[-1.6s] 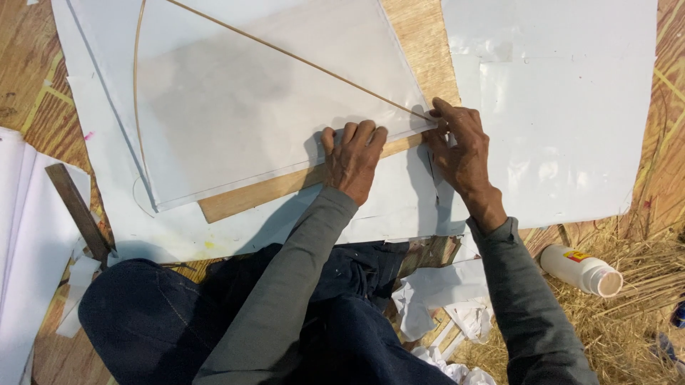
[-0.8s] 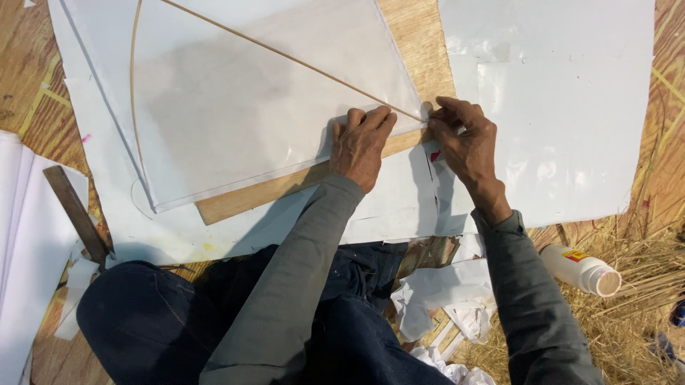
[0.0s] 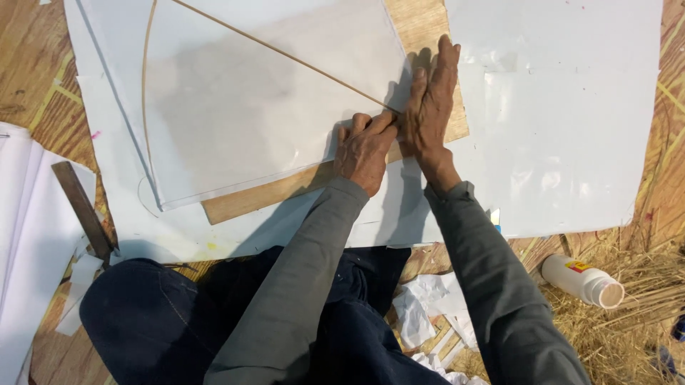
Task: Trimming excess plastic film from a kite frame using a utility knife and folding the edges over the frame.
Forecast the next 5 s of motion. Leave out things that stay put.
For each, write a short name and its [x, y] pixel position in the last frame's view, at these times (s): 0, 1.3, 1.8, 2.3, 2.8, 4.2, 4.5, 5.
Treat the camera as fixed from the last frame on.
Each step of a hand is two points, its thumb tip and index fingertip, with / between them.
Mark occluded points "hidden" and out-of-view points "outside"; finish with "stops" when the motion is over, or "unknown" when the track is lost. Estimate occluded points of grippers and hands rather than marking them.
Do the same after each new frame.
translucent plastic kite with bamboo frame: [240, 35] [237, 33] [234, 33] [233, 37] [255, 45] [240, 53] [252, 39] [262, 37]
left hand: [387, 143]/[394, 137] [322, 150]/[327, 138] [317, 151]/[324, 139] [318, 156]/[317, 137] [303, 169]/[296, 152] [220, 201]/[175, 191] [214, 203]/[197, 190] [299, 203]/[270, 175]
right hand: [420, 72]/[443, 40] [343, 194]/[333, 160] [358, 185]/[355, 148] [404, 161]/[423, 120] [389, 156]/[404, 113] [365, 164]/[374, 122] [368, 165]/[378, 123] [351, 189]/[340, 151]

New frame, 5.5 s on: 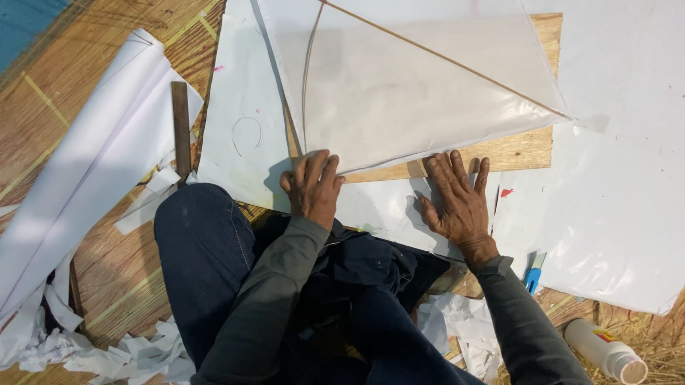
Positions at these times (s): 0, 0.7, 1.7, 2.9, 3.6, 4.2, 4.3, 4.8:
left hand: [348, 173]/[337, 156] [337, 171]/[334, 156] [329, 172]/[329, 158] [314, 174]/[322, 160] [310, 173]/[313, 157] [307, 171]/[288, 148] [308, 171]/[287, 147] [310, 174]/[293, 152]
right hand: [420, 197]/[428, 158] [418, 198]/[421, 160] [359, 207]/[351, 178] [405, 190]/[404, 156] [474, 167]/[488, 131] [306, 144]/[313, 104] [292, 150]/[294, 111] [468, 101]/[487, 67]

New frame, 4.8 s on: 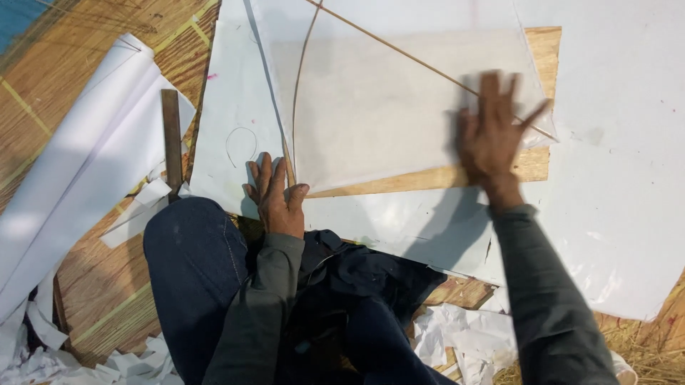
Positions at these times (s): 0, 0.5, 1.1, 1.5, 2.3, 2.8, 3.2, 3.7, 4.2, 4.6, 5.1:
left hand: [304, 183]/[286, 161] [295, 178]/[279, 158] [348, 141]/[328, 105] [308, 133]/[297, 110] [322, 175]/[283, 136] [318, 174]/[281, 136] [315, 180]/[281, 139] [315, 178]/[309, 148] [398, 222]/[393, 174] stops
right hand: [466, 109]/[485, 74] [525, 101]/[553, 73] [524, 101]/[555, 71] [533, 101]/[561, 74] [379, 153]/[411, 117] [399, 165]/[461, 128] [523, 135]/[597, 125] [477, 165]/[541, 148] [505, 175]/[582, 160] [577, 131]/[625, 118] [582, 107]/[611, 88]

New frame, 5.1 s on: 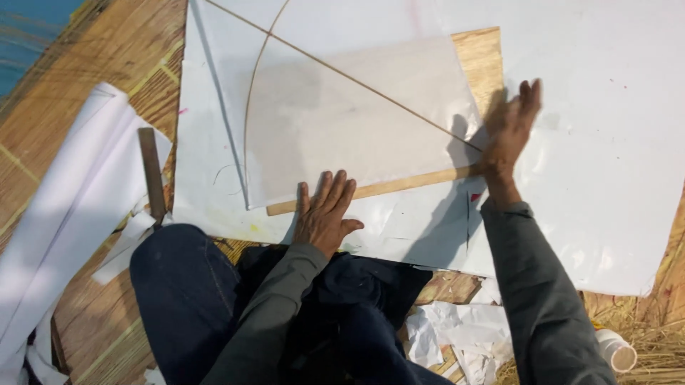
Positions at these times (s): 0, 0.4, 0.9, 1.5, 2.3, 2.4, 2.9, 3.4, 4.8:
translucent plastic kite with bamboo frame: [337, 73] [344, 73] [354, 69] [369, 60] [376, 60] [377, 60] [371, 63] [370, 57] [367, 47]
left hand: [365, 225]/[353, 181] [351, 219]/[336, 183] [321, 236]/[286, 204] [319, 220]/[323, 228] [322, 223]/[323, 221] [323, 222]/[324, 217] [328, 224]/[330, 233] [305, 219]/[306, 218] [362, 287]/[348, 244]
right hand: [518, 99]/[541, 79] [429, 176]/[444, 145] [346, 226]/[343, 194] [353, 284]/[358, 253] [352, 291]/[351, 259] [352, 290]/[352, 257] [355, 297]/[359, 264] [359, 298]/[362, 264] [376, 268]/[382, 262]

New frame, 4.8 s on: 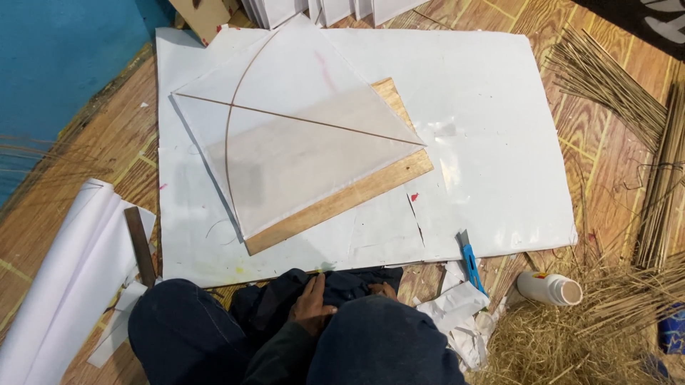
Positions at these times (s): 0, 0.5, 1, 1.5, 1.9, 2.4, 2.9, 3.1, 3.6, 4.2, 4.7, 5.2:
left hand: [342, 308]/[321, 275] [330, 302]/[318, 270] [325, 303]/[312, 276] [324, 301]/[321, 270] [325, 302]/[320, 275] [300, 277]/[294, 257] [188, 279]/[177, 274] [204, 277]/[190, 273] [194, 290]/[185, 282] [324, 232]/[319, 198] [355, 231]/[344, 189] [355, 222]/[341, 187]
right hand: [356, 297]/[361, 292] [356, 299]/[356, 289] [361, 301]/[360, 281] [356, 286]/[363, 280] [350, 290]/[359, 293] [343, 301]/[345, 269] [379, 327]/[380, 297] [374, 320]/[376, 298] [366, 318]/[364, 310] [372, 327]/[368, 312] [390, 218]/[397, 187] [375, 189]/[379, 162]

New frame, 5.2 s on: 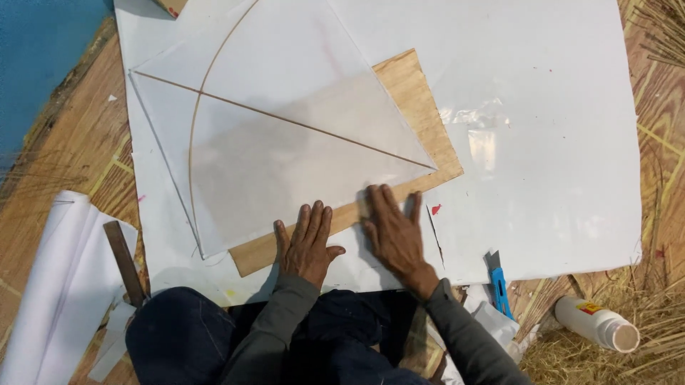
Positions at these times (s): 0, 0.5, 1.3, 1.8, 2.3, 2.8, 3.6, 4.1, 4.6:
left hand: [346, 248]/[328, 209] [368, 246]/[353, 206] [315, 252]/[296, 219] [303, 253]/[265, 229] [382, 230]/[363, 192] [298, 262]/[264, 231] [376, 235]/[359, 195] [322, 256]/[294, 222] [357, 243]/[328, 206]
right hand: [365, 220]/[371, 185] [401, 201]/[419, 170] stops

